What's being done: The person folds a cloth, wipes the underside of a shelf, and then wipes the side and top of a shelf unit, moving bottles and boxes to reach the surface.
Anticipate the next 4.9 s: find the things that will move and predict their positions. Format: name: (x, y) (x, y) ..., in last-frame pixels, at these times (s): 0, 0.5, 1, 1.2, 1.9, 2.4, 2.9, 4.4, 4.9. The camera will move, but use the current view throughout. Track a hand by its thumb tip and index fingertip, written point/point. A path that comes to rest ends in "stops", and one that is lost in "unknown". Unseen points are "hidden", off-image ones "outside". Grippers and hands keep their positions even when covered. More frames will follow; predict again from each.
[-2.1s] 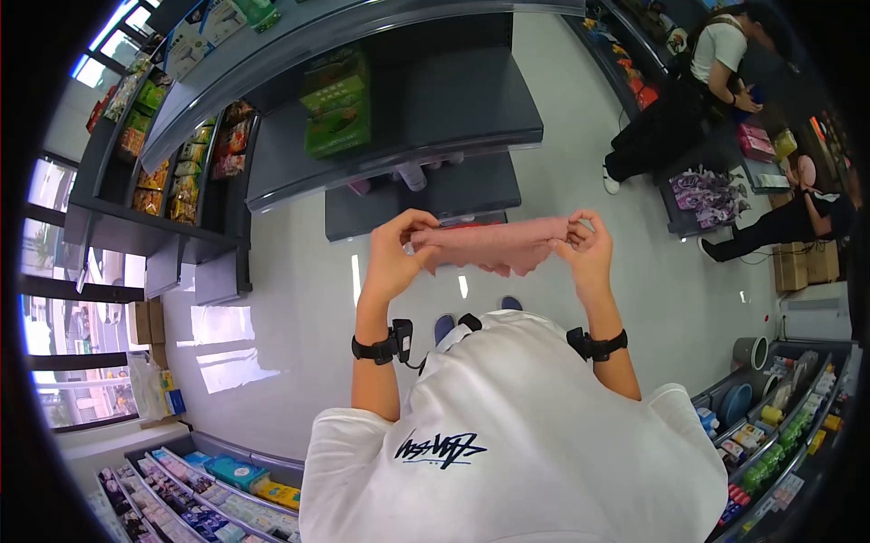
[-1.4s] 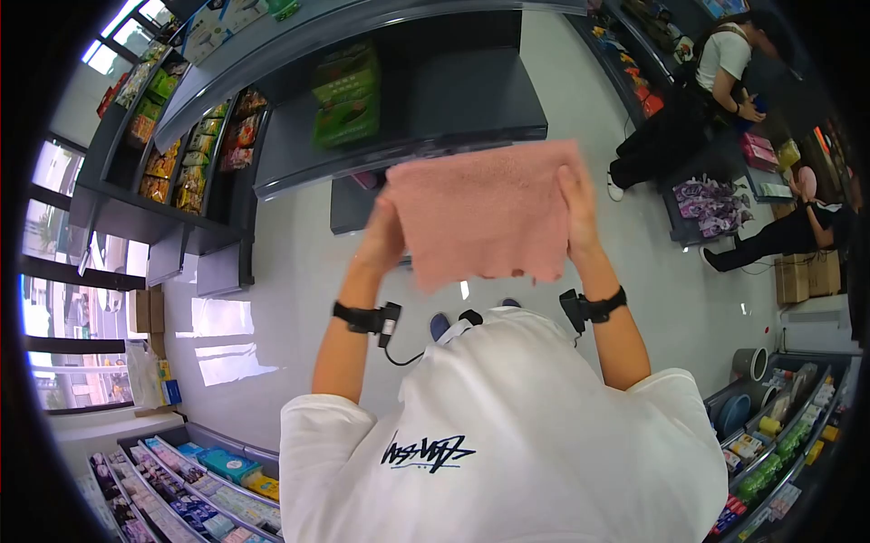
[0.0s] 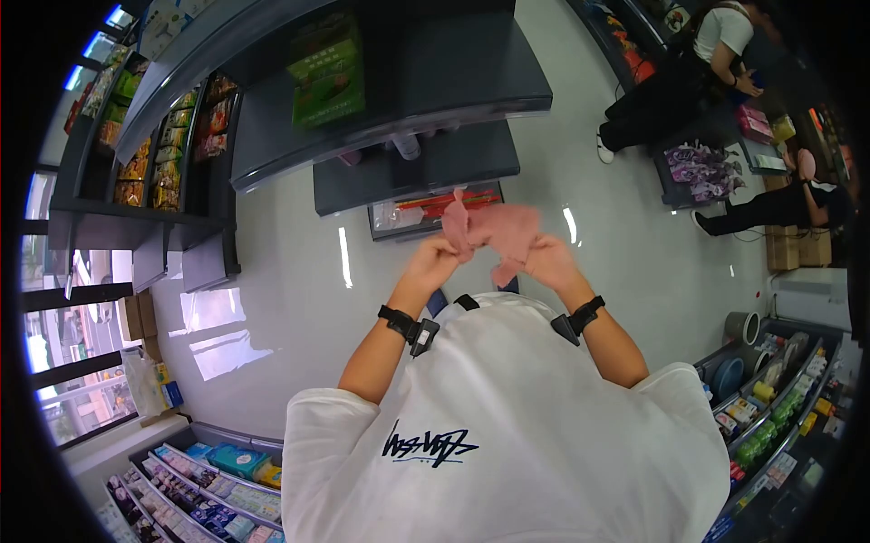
pink cloth: (493, 231) (492, 270) (511, 257) (513, 251) (505, 202) (500, 152) (514, 145) (542, 136) (527, 154)
left hand: (452, 247)/(464, 230) (462, 254)/(469, 255) (442, 228)/(476, 232) (483, 239)/(487, 231) (434, 166)/(433, 163) (419, 99)/(422, 83) (416, 81)/(412, 67) (431, 84)/(424, 79) (423, 98)/(419, 96)
right hand: (537, 233)/(516, 226) (530, 257)/(517, 259) (578, 240)/(543, 245) (548, 239)/(532, 236) (588, 181)/(595, 149) (628, 123)/(620, 100) (650, 117)/(644, 99) (662, 120)/(664, 117) (637, 136)/(634, 131)

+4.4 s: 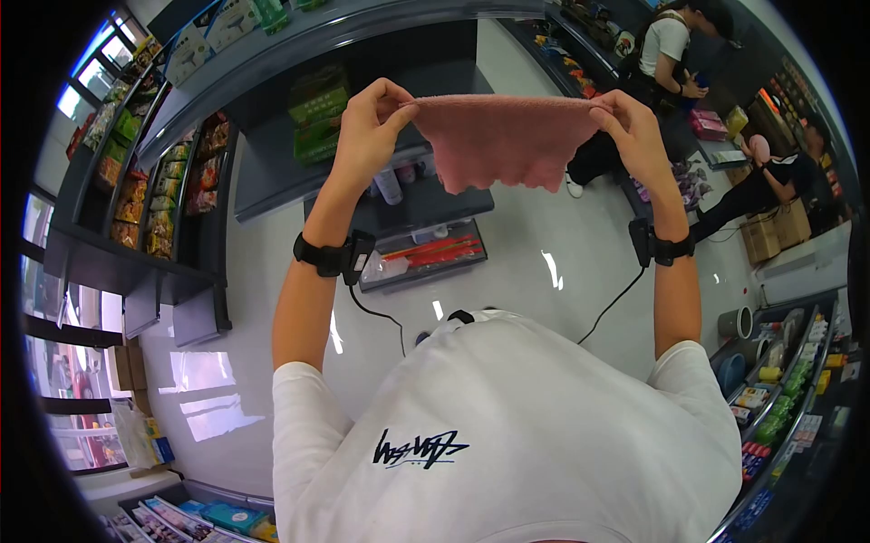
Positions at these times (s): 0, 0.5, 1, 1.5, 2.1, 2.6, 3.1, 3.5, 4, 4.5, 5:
pink cloth: (500, 140) (491, 157) (450, 88) (440, 120) (436, 118) (437, 116) (437, 102) stops
left hand: (413, 108)/(408, 105) (408, 120)/(405, 119) (368, 61)/(366, 49) (387, 157)/(386, 154) (377, 110)/(374, 108) (391, 106)/(387, 91) (396, 99)/(388, 87) (399, 133)/(404, 117) (447, 137)/(439, 113) (397, 116)/(389, 100) (394, 126)/(387, 114)
right hand: (592, 111)/(595, 110) (577, 130)/(574, 128) (522, 54)/(517, 52) (515, 135)/(512, 128) (483, 86)/(480, 86) (467, 88)/(464, 72) (474, 83)/(471, 75) (498, 104)/(485, 94) (474, 124)/(461, 108) (493, 87)/(484, 75) (434, 133)/(426, 109)

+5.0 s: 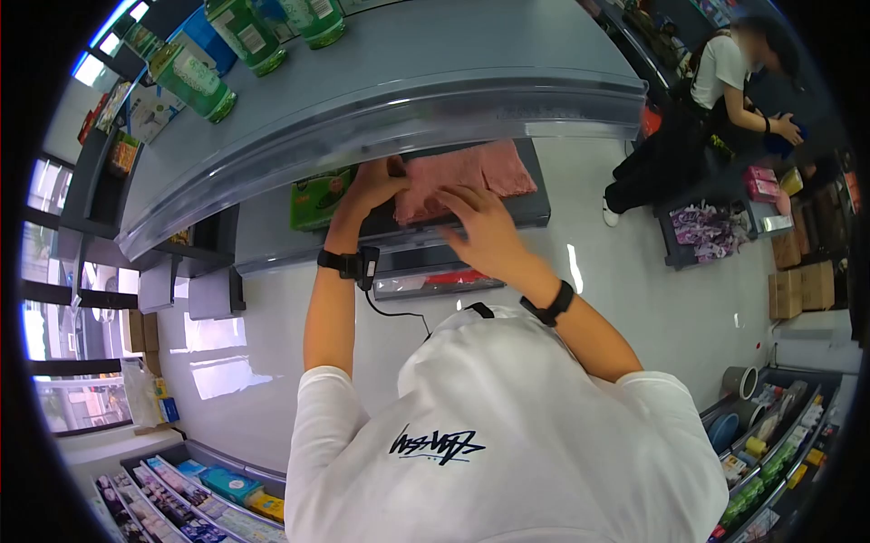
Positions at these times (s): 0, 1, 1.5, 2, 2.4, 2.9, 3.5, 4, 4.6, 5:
pink cloth: (462, 176) (484, 171) (492, 167) (489, 166) (477, 177) (474, 177) (461, 181) (460, 177) (451, 178) (449, 163)
left hand: (407, 186)/(400, 167) (434, 146)/(429, 139) (456, 154)/(440, 142) (450, 177)/(453, 152) (487, 145)/(499, 120) (489, 147)/(499, 137) (456, 157)/(466, 149) (444, 160)/(445, 136) (437, 179)/(414, 172) (450, 174)/(439, 180)
right hand: (447, 229)/(440, 196) (446, 203)/(454, 188) (462, 200)/(466, 194) (468, 212)/(465, 192) (523, 182)/(544, 178) (517, 182)/(535, 173) (494, 200)/(484, 189) (484, 199)/(475, 191) (484, 178)/(499, 174) (463, 174)/(474, 166)

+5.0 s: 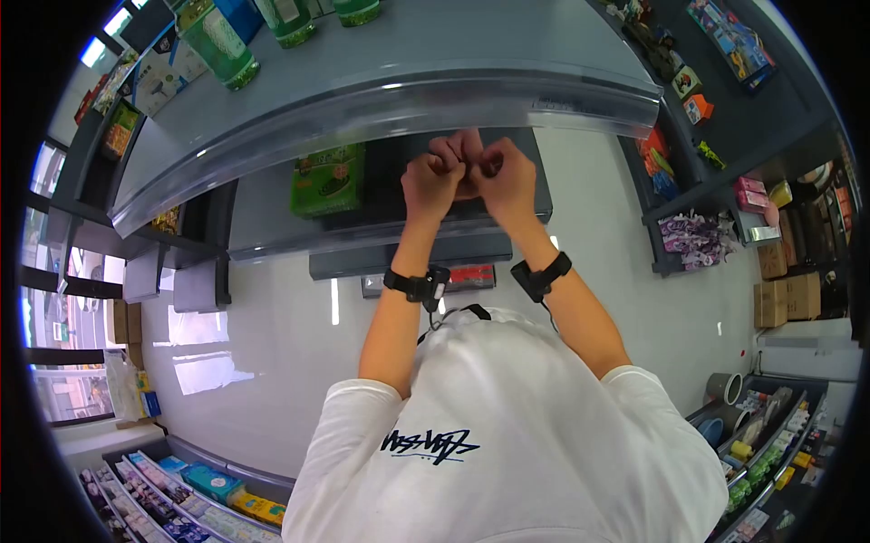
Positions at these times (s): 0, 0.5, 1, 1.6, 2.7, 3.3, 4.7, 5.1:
pink cloth: (461, 156) (598, 214) (687, 208) (683, 96) hidden hidden (601, 51) (529, 13)
left hand: (461, 167)/(448, 173) (588, 228)/(588, 226) (687, 217)/(680, 187) (684, 94)/(689, 91) outside outside (601, 56)/(600, 56) (627, 120)/(632, 131)
right hand: (475, 168)/(485, 160) (592, 242)/(620, 224) (692, 221)/(693, 208) (679, 101)/(677, 100) outside outside (605, 41)/(597, 49) (537, 12)/(529, 19)

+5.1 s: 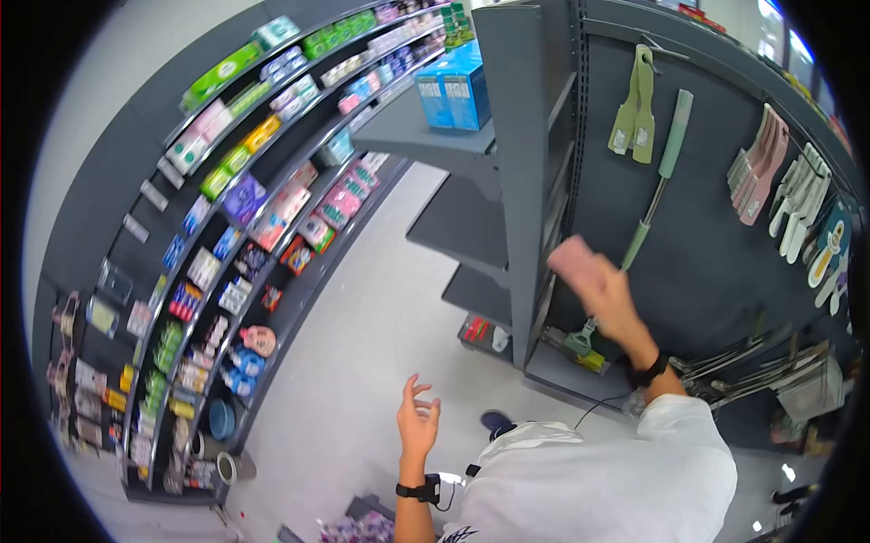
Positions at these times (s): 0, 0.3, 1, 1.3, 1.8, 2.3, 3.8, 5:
pink cloth: (576, 266) hidden hidden hidden (542, 128) (553, 99) (532, 140) (547, 77)
left hand: (439, 402)/(416, 374) (384, 340)/(376, 316) (446, 274)/(459, 260) (488, 223)/(482, 190) (547, 198)/(548, 169) (547, 203)/(558, 179) (553, 212)/(545, 173) (548, 213)/(544, 175)
right hand: (577, 275)/(578, 277) (550, 151)/(551, 141) (568, 183)/(569, 172) (549, 208)/(542, 182) (557, 148)/(556, 128) (558, 115)/(563, 107) (539, 159)/(534, 127) (558, 92)/(554, 69)

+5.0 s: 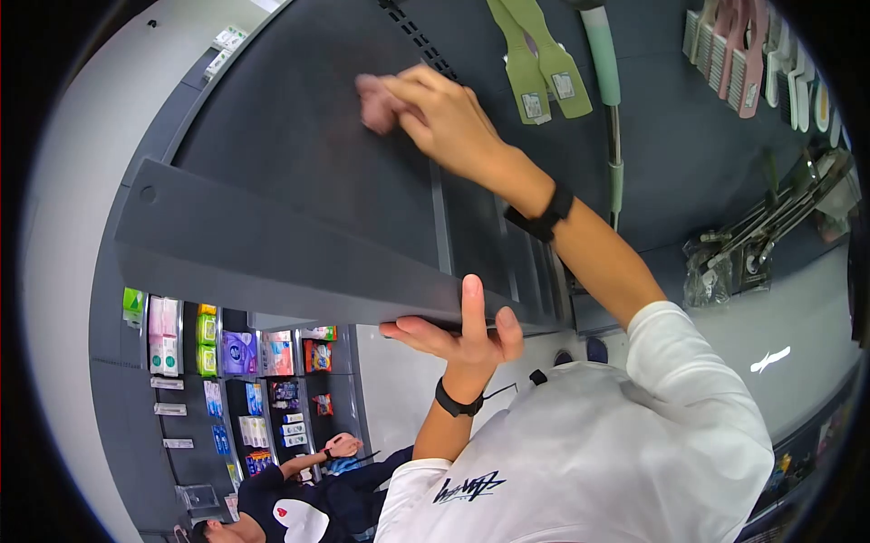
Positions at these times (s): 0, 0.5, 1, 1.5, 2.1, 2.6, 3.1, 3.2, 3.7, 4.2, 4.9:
pink cloth: (378, 103) (430, 212) (412, 121) hidden hidden (421, 97) hidden hidden hidden hidden (481, 261)
left hand: (505, 311)/(468, 272) (507, 314)/(476, 272) (509, 316)/(488, 270) (487, 327)/(458, 288) (475, 324)/(458, 293) (471, 322)/(454, 293) (525, 341)/(500, 285) (534, 335)/(509, 296) (528, 322)/(502, 304) (528, 366)/(488, 319) (507, 354)/(493, 344)
right hand: (408, 110)/(377, 84) (457, 212)/(432, 194) (425, 118)/(413, 103) (411, 130)/(407, 83) (396, 63)/(407, 57) (416, 129)/(414, 93) (554, 223)/(543, 200) (566, 219)/(554, 196) (546, 225)/(540, 216) (547, 301)/(529, 251) (486, 263)/(464, 237)

